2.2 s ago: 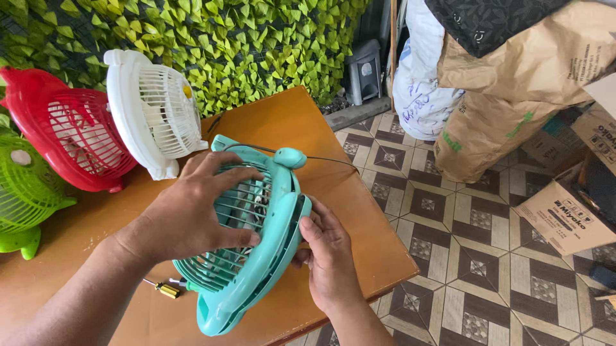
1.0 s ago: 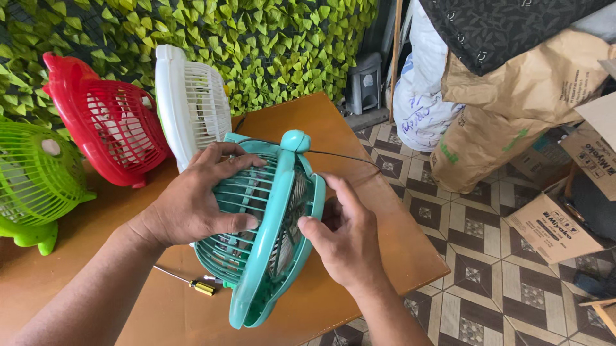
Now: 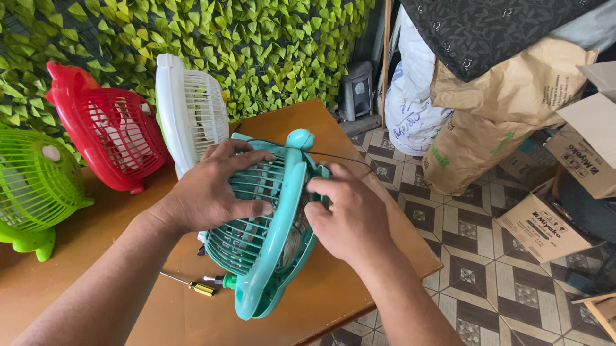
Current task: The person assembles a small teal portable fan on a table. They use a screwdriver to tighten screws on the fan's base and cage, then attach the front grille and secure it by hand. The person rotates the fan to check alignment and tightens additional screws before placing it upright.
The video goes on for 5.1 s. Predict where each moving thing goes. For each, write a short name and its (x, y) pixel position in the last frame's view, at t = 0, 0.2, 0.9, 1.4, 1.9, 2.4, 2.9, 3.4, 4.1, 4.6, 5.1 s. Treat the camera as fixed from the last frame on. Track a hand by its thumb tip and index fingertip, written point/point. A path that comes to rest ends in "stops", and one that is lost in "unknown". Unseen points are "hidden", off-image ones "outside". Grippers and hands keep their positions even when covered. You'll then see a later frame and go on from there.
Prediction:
left hand: (268, 216)/(268, 155) (263, 217)/(267, 156) (260, 210)/(267, 154) (254, 225)/(271, 164) (252, 227)/(274, 168) (251, 230)/(276, 171) (258, 204)/(275, 166) (277, 172)/(285, 149) (270, 146)/(276, 134) (279, 168)/(278, 134) (279, 167)/(280, 135)
right hand: (317, 206)/(312, 192) (314, 206)/(311, 199) (306, 196)/(323, 124) (308, 160)/(306, 146) (302, 165)/(299, 144) (314, 167)/(317, 149) (309, 162)/(315, 146) (286, 160)/(283, 142) (272, 218)/(278, 161) (293, 218)/(292, 174) (304, 215)/(296, 175)

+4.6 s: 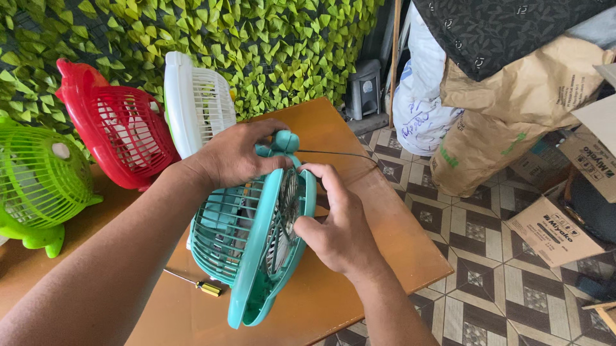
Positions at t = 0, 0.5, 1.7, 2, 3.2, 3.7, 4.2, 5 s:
left hand: (288, 167)/(286, 133) (287, 166)/(289, 134) (267, 167)/(275, 136) (269, 167)/(280, 138) (255, 249)/(245, 163) (258, 254)/(248, 153) (256, 256)/(261, 154) (256, 250)/(273, 152)
right hand: (303, 218)/(301, 174) (313, 215)/(306, 174) (290, 159)/(266, 166) (294, 157)/(272, 161) (220, 266)/(273, 182) (227, 288)/(274, 206) (235, 280)/(290, 203) (252, 269)/(301, 193)

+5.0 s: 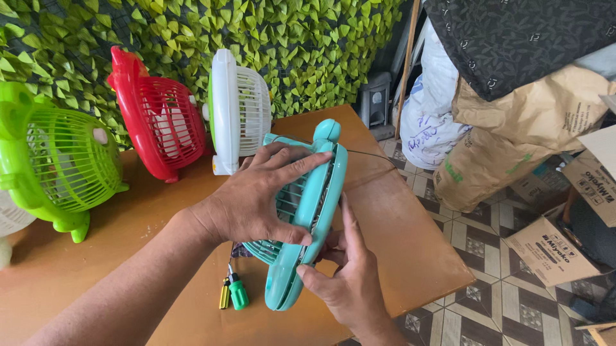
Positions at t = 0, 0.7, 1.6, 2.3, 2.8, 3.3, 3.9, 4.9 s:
left hand: (305, 250)/(328, 154) (298, 242)/(331, 158) (305, 213)/(330, 135) (320, 264)/(327, 222) (301, 207)/(306, 194) (302, 215)/(299, 168) (243, 197)/(219, 176) (197, 199)/(187, 210)
right hand: (301, 268)/(344, 196) (318, 266)/(346, 194) (322, 238)/(344, 169) (330, 190)/(334, 135) (321, 142)/(323, 125) (328, 126)/(331, 97) (359, 232)/(354, 215) (347, 219)/(359, 202)

